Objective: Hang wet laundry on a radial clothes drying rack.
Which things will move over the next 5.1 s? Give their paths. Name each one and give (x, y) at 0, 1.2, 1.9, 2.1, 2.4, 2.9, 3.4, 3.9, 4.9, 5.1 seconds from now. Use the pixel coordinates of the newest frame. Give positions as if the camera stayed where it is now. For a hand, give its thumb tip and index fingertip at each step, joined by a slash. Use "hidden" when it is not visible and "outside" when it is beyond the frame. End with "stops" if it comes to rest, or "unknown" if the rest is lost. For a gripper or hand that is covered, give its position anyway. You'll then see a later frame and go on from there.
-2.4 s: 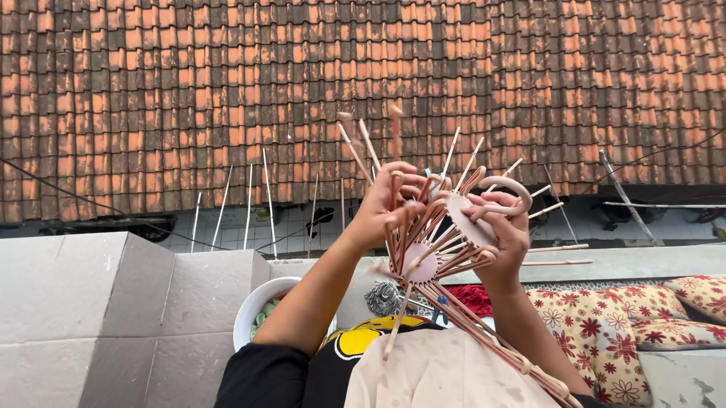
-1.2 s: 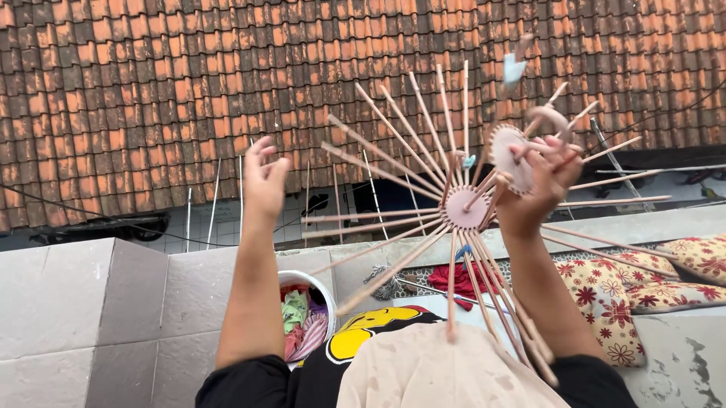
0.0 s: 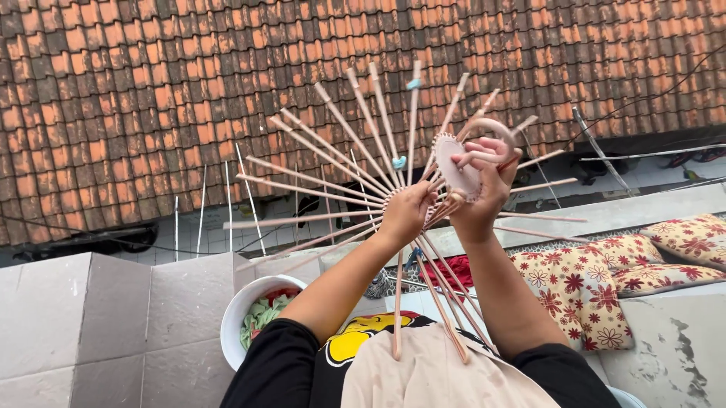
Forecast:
pink radial drying rack: (408, 209) (444, 183) (486, 160) (502, 113) (526, 50) (539, 21) (545, 27) (530, 29) (508, 57) (508, 57)
left hand: (433, 196)/(435, 190) (464, 143)/(466, 142) (518, 104)/(519, 90) (541, 40)/(536, 17) (549, 36)/(549, 3) (545, 22)/outside (544, 26)/outside (517, 99)/(514, 92) (438, 248)/(445, 212) (352, 266)/(351, 249)
right hand: (435, 178)/(456, 161) (492, 219)/(502, 173) (532, 79)/(530, 83) (566, 13)/(562, 22) outside outside outside (495, 40)/outside (589, 207)/(567, 173) (504, 226)/(493, 196)

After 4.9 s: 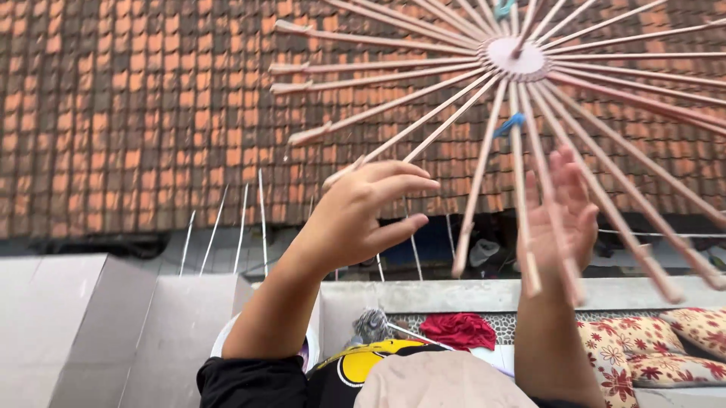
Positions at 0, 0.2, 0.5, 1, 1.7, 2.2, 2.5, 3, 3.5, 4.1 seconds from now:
salmon-pink garment: hidden hidden (226, 347) (226, 347) (221, 326) (218, 326) (211, 324) (200, 295) (201, 279) (300, 262)
left hand: (422, 224)/(432, 191) (338, 232)/(338, 213) (286, 269)/(289, 259) (222, 338)/(221, 333) (217, 341)/(212, 334) (223, 335)/(215, 330) (228, 335)/(208, 333) (187, 344)/(185, 338) (83, 301)/(87, 285) (293, 274)/(249, 217)
right hand: (577, 211)/(557, 177) (495, 231)/(488, 201) (350, 252)/(336, 241) (264, 277)/(258, 272) (266, 334)/(255, 326) (257, 338)/(258, 332) (237, 325)/(240, 320) (233, 240)/(237, 244) (319, 198)/(323, 194) (340, 228)/(339, 224)

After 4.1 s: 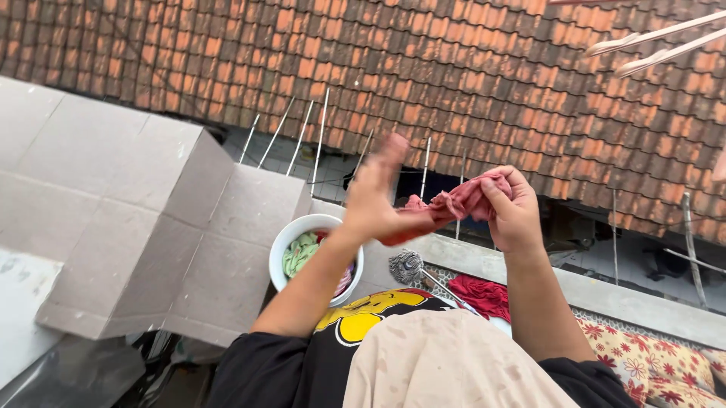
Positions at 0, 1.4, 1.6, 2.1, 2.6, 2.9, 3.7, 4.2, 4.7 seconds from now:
salmon-pink garment: (448, 206) (453, 184) (452, 183) (450, 185) (451, 177) (457, 200) (499, 213) (518, 224) (517, 193)
left hand: (427, 216)/(400, 144) (379, 126)/(390, 134) (384, 123)/(393, 133) (378, 116)/(390, 124) (383, 103)/(394, 109) (411, 111)/(420, 120) (476, 180)/(469, 181) (451, 212)/(443, 196) (403, 201)/(397, 183)
right hand: (485, 183)/(484, 178) (537, 206)/(532, 202) (539, 206)/(535, 189) (539, 212)/(543, 204) (532, 217)/(539, 216) (524, 207)/(529, 208) (523, 213)/(539, 170) (575, 180)/(608, 145) (614, 141)/(676, 114)

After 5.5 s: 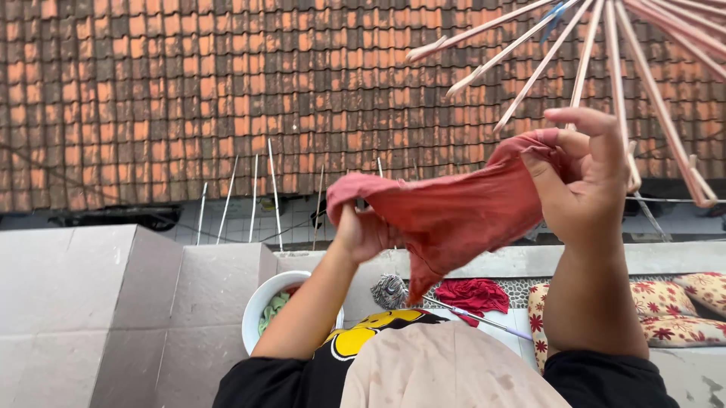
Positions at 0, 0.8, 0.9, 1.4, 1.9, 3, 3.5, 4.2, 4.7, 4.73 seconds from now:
salmon-pink garment: (448, 213) (478, 209) (470, 205) (435, 174) (431, 186) (401, 164) (406, 204) (426, 199) (423, 174) (422, 174)
left hand: (347, 183)/(406, 194) (385, 210)/(395, 210) (374, 205)/(382, 210) (359, 181)/(356, 173) (358, 180)/(363, 180) (346, 179)/(345, 170) (369, 175)/(372, 167) (391, 205)/(394, 194) (378, 203)/(369, 173) (379, 205)/(369, 174)
right hand: (531, 147)/(563, 122) (581, 143)/(620, 124) (576, 140)/(613, 121) (536, 120)/(576, 96) (540, 122)/(578, 103) (483, 123)/(488, 97) (464, 184)/(471, 171) (517, 138)/(529, 92) (539, 97)/(577, 68) (537, 96)/(572, 68)

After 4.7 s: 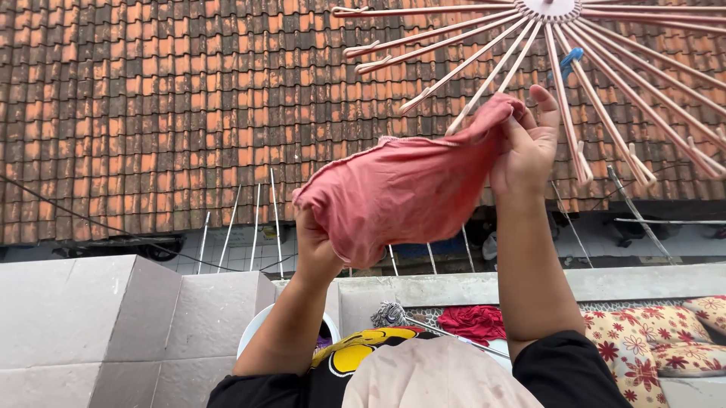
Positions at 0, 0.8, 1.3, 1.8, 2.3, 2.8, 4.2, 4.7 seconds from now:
salmon-pink garment: (403, 190) (389, 196) (382, 199) (386, 185) (402, 160) (443, 165) (411, 154) (406, 160)
left hand: (362, 221)/(350, 192) (394, 248)/(373, 210) (331, 226)/(322, 200) (367, 237)/(337, 196) (382, 196)/(377, 177) (394, 157)/(398, 156) (416, 138)/(422, 139) (388, 156)/(383, 143)
right hand: (507, 113)/(537, 86) (498, 85)/(507, 81) (497, 94)/(507, 90) (496, 92)/(506, 86) (504, 97)/(521, 83) (553, 89)/(562, 89) (486, 103)/(482, 99) (509, 83)/(500, 71)

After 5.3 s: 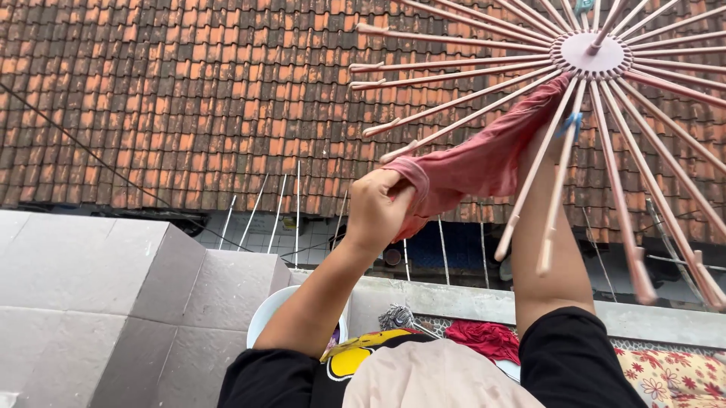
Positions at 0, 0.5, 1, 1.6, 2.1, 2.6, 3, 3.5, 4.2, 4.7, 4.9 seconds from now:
salmon-pink garment: (476, 164) (477, 166) (480, 178) (485, 183) (483, 195) (470, 163) stops
light green garment: (274, 318) (274, 318) (274, 318) (274, 318) (274, 318) (274, 318) (274, 318) (281, 287) (268, 286) (245, 259) (236, 247)
left hand: (410, 185)/(410, 178) (423, 205)/(422, 191) (427, 214)/(426, 205) (438, 237)/(429, 216) (425, 256)/(418, 231) (371, 248)/(368, 236) (286, 277)/(287, 273) (296, 303)/(283, 299) (298, 304)/(276, 289) (231, 272)/(212, 259) (204, 268)/(204, 254)
right hand: (521, 133)/(527, 131) (410, 212)/(428, 185) (450, 202)/(451, 183) (436, 222)/(450, 217) (416, 254)/(427, 254) (385, 295)/(390, 284) (326, 286)/(315, 271) (313, 294)/(303, 282) (283, 285)/(278, 274) (283, 255)/(279, 253) (286, 227)/(281, 223)

